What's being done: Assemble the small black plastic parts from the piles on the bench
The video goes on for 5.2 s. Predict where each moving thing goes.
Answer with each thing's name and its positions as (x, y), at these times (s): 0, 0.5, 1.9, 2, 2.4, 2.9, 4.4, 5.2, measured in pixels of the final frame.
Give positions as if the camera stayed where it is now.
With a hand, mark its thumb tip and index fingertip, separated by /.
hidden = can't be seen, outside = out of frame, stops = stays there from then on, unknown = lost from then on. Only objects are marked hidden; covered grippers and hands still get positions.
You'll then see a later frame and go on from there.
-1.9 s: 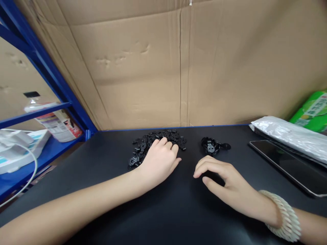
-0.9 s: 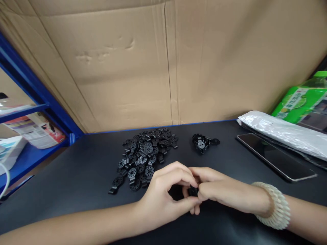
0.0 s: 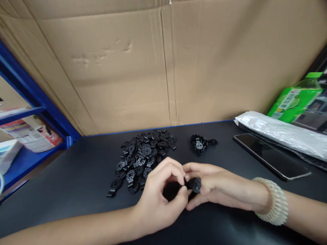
small black plastic clip: (194, 184) (211, 142) (209, 149) (209, 148) hidden hidden hidden hidden
small black plastic clip: hidden hidden hidden hidden hidden (173, 180) (198, 195) (197, 170)
left hand: (184, 188)/(185, 188) (178, 177)/(183, 181) (189, 203)/(206, 212) (189, 204)/(205, 213) (162, 182)/(157, 183) (175, 184)/(180, 173) (198, 204)/(203, 196) (183, 175)/(186, 173)
right hand: (203, 195)/(186, 178) (209, 145)/(199, 134) (217, 152)/(215, 153) (216, 149)/(212, 149) (201, 171)/(194, 172) (189, 185)/(182, 179) (207, 205)/(193, 196) (208, 180)/(190, 164)

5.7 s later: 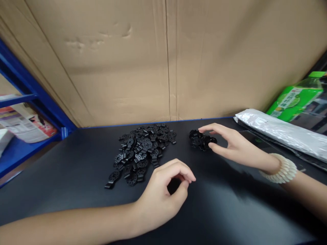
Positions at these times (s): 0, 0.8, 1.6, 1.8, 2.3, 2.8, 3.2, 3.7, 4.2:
small black plastic clip: hidden hidden hidden hidden hidden (189, 175) (190, 176) (190, 183) (190, 183)
left hand: (185, 181)/(195, 185) (123, 204)/(128, 139) (152, 185)/(147, 156) (137, 179)/(133, 172) (144, 171)/(154, 169) (187, 185)/(191, 193) (192, 188)/(191, 170) (188, 186)/(197, 177) (190, 189)/(199, 182)
right hand: (209, 144)/(199, 132) (192, 174)/(187, 177) (194, 174)/(187, 179) (194, 174)/(187, 180) (189, 178)/(183, 176) (190, 185)/(184, 173) (189, 173)/(188, 175) (191, 185)/(185, 180) (192, 191)/(181, 180)

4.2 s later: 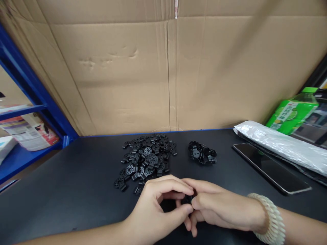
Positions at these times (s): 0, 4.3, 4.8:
left hand: (188, 207)/(197, 199) (180, 217)/outside (166, 181)/(178, 172)

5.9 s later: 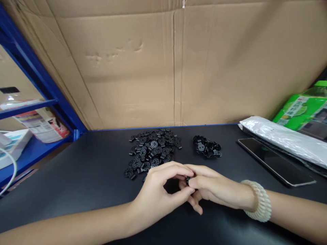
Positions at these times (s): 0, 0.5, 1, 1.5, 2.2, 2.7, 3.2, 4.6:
small black plastic clip: (188, 181) (191, 187) (192, 188) (189, 187) (195, 192) (193, 188) (193, 193) (197, 187)
left hand: (190, 185)/(197, 178) (190, 186)/(201, 187) (192, 199)/(197, 189) (196, 197)/(200, 191) (194, 195)/(200, 191) (199, 200)/(199, 187) (199, 201)/(195, 195) (194, 193)/(186, 201)
right hand: (187, 186)/(181, 181) (201, 198)/(186, 184) (205, 200)/(187, 182) (198, 200)/(180, 180) (203, 204)/(183, 187) (195, 194)/(182, 185) (200, 204)/(185, 193) (212, 197)/(183, 181)

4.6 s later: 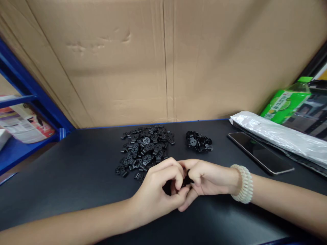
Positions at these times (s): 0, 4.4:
left hand: (184, 187)/(176, 195) (135, 192)/(135, 194)
right hand: (201, 189)/(174, 176) (194, 156)/(191, 160)

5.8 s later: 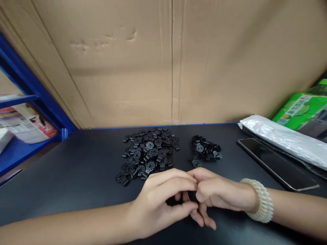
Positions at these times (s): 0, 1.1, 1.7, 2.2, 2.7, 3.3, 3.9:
small black plastic clip: (193, 196) (201, 187) hidden hidden hidden hidden hidden
small black plastic clip: hidden hidden hidden hidden hidden (182, 170) (192, 199)
left hand: (197, 207)/(202, 193) (183, 196)/(191, 198) (200, 225)/(205, 223) (203, 240)/(202, 237) (194, 233)/(200, 237) (176, 184)/(171, 176) (203, 212)/(201, 195)
right hand: (199, 202)/(182, 196) (213, 203)/(193, 193) (203, 169)/(190, 159) (173, 171)/(174, 169) (172, 170)/(176, 167) (188, 179)/(188, 179) (194, 203)/(183, 179)

